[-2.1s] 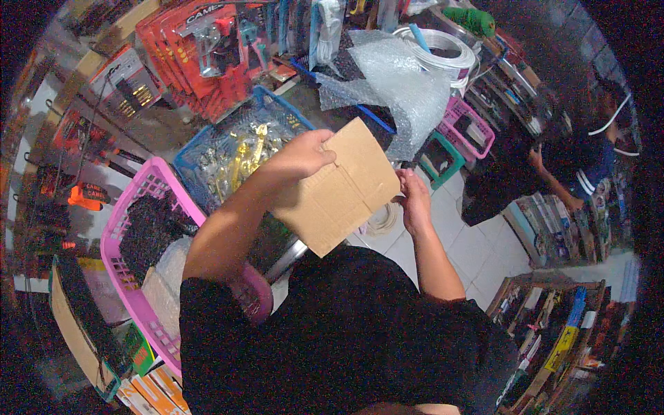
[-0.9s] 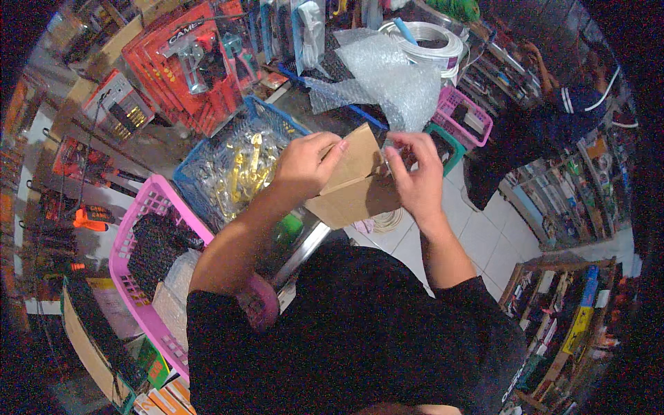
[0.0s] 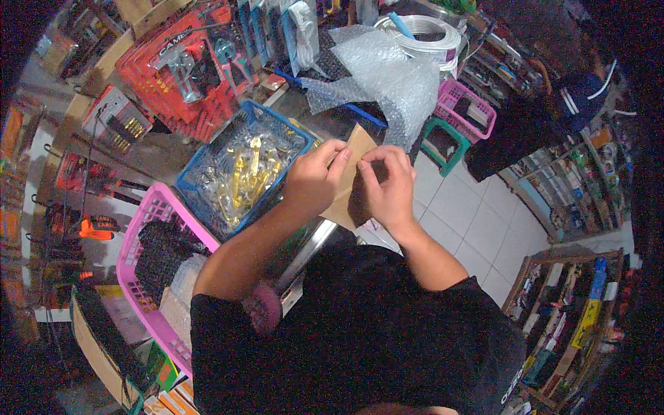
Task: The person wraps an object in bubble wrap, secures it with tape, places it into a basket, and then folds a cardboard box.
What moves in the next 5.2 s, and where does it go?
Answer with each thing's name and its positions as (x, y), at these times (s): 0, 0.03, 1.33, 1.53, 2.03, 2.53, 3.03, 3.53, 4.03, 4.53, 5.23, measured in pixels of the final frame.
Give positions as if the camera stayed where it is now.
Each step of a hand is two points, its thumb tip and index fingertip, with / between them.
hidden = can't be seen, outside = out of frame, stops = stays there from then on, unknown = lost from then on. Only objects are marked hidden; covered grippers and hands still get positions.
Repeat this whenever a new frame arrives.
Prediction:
small brown cardboard box: (351, 182) (350, 182) (344, 185) (345, 186) (344, 188) (347, 188) (352, 167) (362, 157) (361, 178) (356, 182) (333, 153)
left hand: (347, 153)/(343, 151) (347, 152)/(342, 150) (341, 149)/(336, 149) (334, 147)/(328, 146) (331, 146)/(326, 147) (327, 141)/(324, 143) (296, 125)/(302, 127) (330, 136)/(358, 135) (332, 142)/(354, 150) (340, 150)/(353, 162) (295, 123)/(302, 132)
right hand: (363, 166)/(369, 160) (363, 166)/(368, 160) (366, 171)/(367, 168) (388, 162)/(389, 161) (386, 163)/(388, 165) (394, 163)/(393, 170) (396, 189)/(384, 183) (353, 209)/(363, 173) (372, 172)/(379, 150) (370, 172)/(376, 166) (390, 161)/(390, 163)

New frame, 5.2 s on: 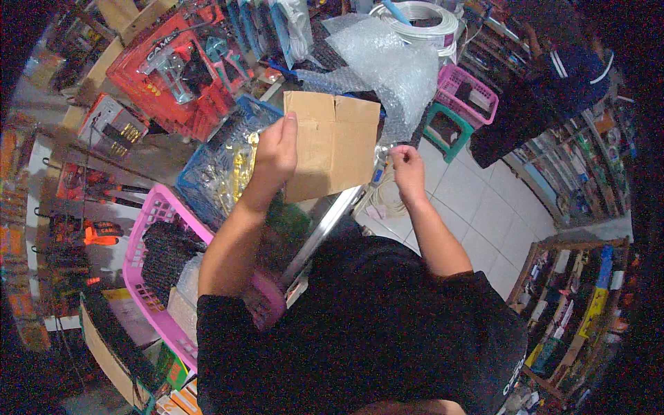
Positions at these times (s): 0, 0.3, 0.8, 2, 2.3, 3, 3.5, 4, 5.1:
small brown cardboard box: (331, 145) (335, 141) (343, 141) (336, 142) (334, 142) (333, 143) (329, 144) (337, 142) (346, 148)
left hand: (290, 116)/(299, 125) (290, 111)/(303, 122) (282, 106)/(305, 112) (285, 110)/(307, 120) (282, 113)/(304, 123) (284, 118)/(303, 124) (278, 119)/(300, 125) (288, 123)/(314, 125) (302, 121)/(326, 134)
right hand: (392, 150)/(391, 152) (384, 150)/(391, 150) (401, 147)/(396, 147) (325, 184)/(324, 171) (324, 181)/(323, 170) (323, 174)/(323, 165) (323, 180)/(323, 170) (330, 174)/(329, 166) (339, 183)/(338, 176)

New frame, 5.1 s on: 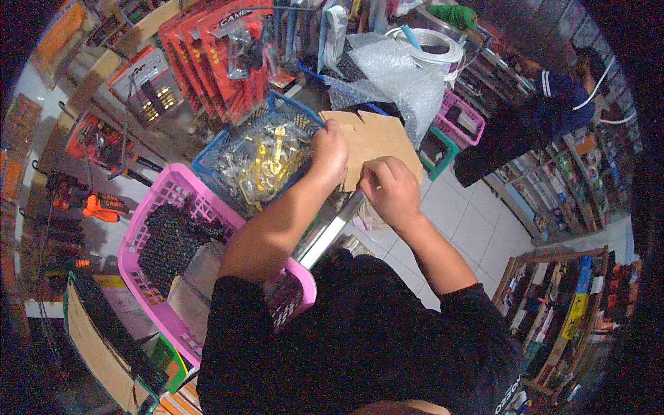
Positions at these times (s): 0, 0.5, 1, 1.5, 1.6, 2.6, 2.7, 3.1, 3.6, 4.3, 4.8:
small brown cardboard box: (370, 148) (362, 142) (356, 136) (351, 137) (351, 136) (353, 138) (352, 138) (357, 131) (349, 125) stops
left hand: (328, 121)/(346, 136) (317, 122)/(334, 134) (313, 114)/(327, 130) (306, 113)/(321, 126) (305, 113)/(319, 127) (316, 113)/(322, 133) (314, 114)/(321, 132) (314, 108)/(322, 124) stops
right hand: (366, 177)/(368, 169) (357, 176)/(361, 165) (360, 162)/(362, 153) (356, 166)/(358, 156) (353, 169)/(355, 158) (350, 174)/(352, 161) (349, 173)/(351, 162) (360, 159)/(363, 152) (351, 163)/(358, 154) stops

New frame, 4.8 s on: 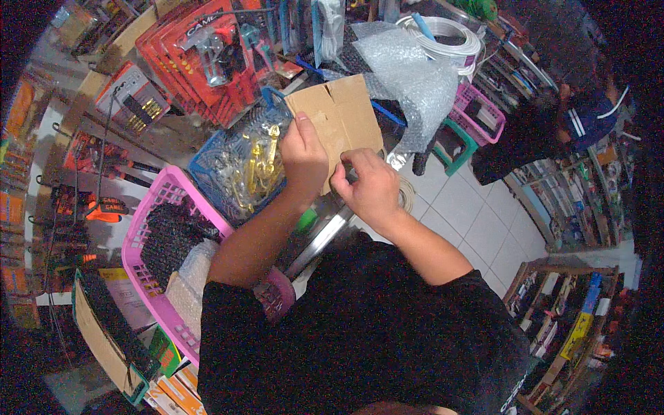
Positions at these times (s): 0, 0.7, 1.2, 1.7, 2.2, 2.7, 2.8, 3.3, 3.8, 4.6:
small brown cardboard box: (337, 128) (335, 126) (341, 122) (346, 128) (337, 116) (336, 117) (338, 117) (360, 130) (377, 113) (381, 145)
left hand: (302, 114)/(315, 127) (298, 114)/(311, 125) (305, 115)/(317, 130) (313, 114)/(320, 124) (292, 105)/(297, 117) (290, 105)/(298, 119) (288, 104)/(299, 115) (295, 100)/(312, 108) (346, 127)/(331, 100) (320, 98)/(354, 105)
right hand: (341, 167)/(346, 158) (338, 170)/(344, 164) (340, 170)/(346, 166) (377, 156)/(381, 156) (394, 167)/(400, 159) (394, 186)/(394, 163) (394, 185)/(395, 164) (412, 133)/(403, 124) (402, 142)/(405, 132) (420, 179)/(421, 171)

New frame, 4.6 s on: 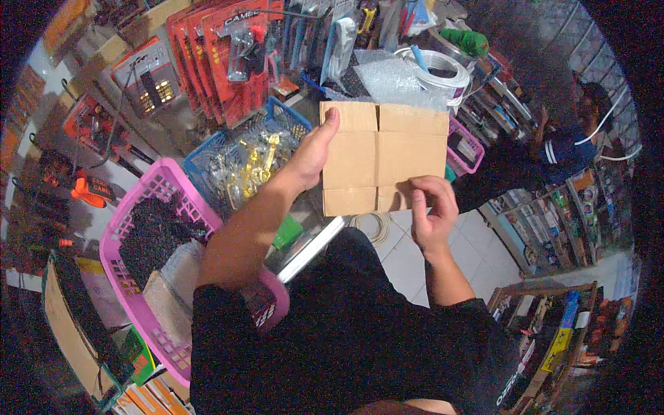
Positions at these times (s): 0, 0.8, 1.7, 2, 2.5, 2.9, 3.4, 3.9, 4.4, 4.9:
small brown cardboard box: (383, 158) (382, 157) (392, 164) (386, 176) (391, 188) (390, 185) (390, 185) (385, 182) (387, 178) (382, 175)
left hand: (333, 108)/(359, 120) (327, 104)/(352, 116) (358, 135)/(362, 114) (350, 147)/(361, 125) (357, 153)/(375, 143) (368, 162)/(379, 142) (369, 161)/(379, 154) (370, 169)/(380, 149) (372, 175)/(389, 154) (373, 184)/(385, 146)
right hand: (416, 190)/(418, 183) (437, 178)/(427, 167) (406, 201)/(432, 163) (409, 199)/(420, 163) (420, 194)/(424, 164) (419, 197)/(425, 164) (417, 196)/(431, 153) (407, 195)/(420, 152) (408, 190)/(418, 149) (401, 184)/(412, 144)

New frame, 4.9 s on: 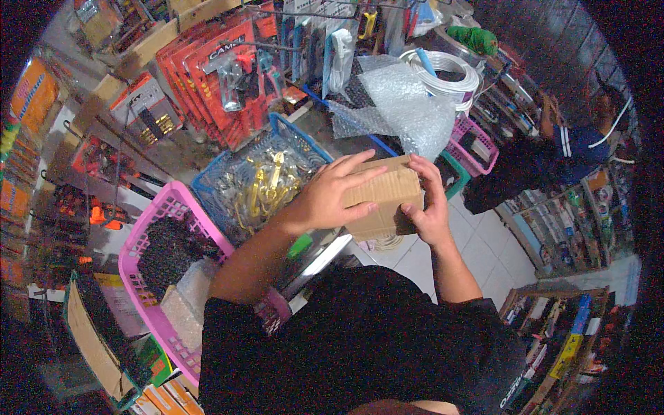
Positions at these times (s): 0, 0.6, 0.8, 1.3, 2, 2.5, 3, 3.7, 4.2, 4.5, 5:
small brown cardboard box: (382, 197) (382, 201) (382, 202) (382, 209) (386, 211) (387, 210) (386, 206) (378, 179) (374, 174) (371, 170) (378, 174)
left hand: (372, 207)/(385, 168) (371, 210)/(382, 172) (372, 210)/(381, 172) (372, 213)/(380, 174) (373, 214)/(385, 179) (374, 212)/(385, 177) (374, 206)/(382, 175) (340, 159)/(352, 163) (337, 155)/(355, 160) (334, 152)/(352, 157) (344, 157)/(362, 159)
right hand: (400, 207)/(412, 164) (399, 206)/(413, 164) (399, 204)/(413, 164) (401, 206)/(412, 170) (405, 208)/(418, 171) (408, 207)/(418, 173) (405, 202)/(413, 166) (427, 208)/(424, 161) (382, 225)/(408, 153) (382, 221)/(406, 154) (392, 193)/(422, 152)

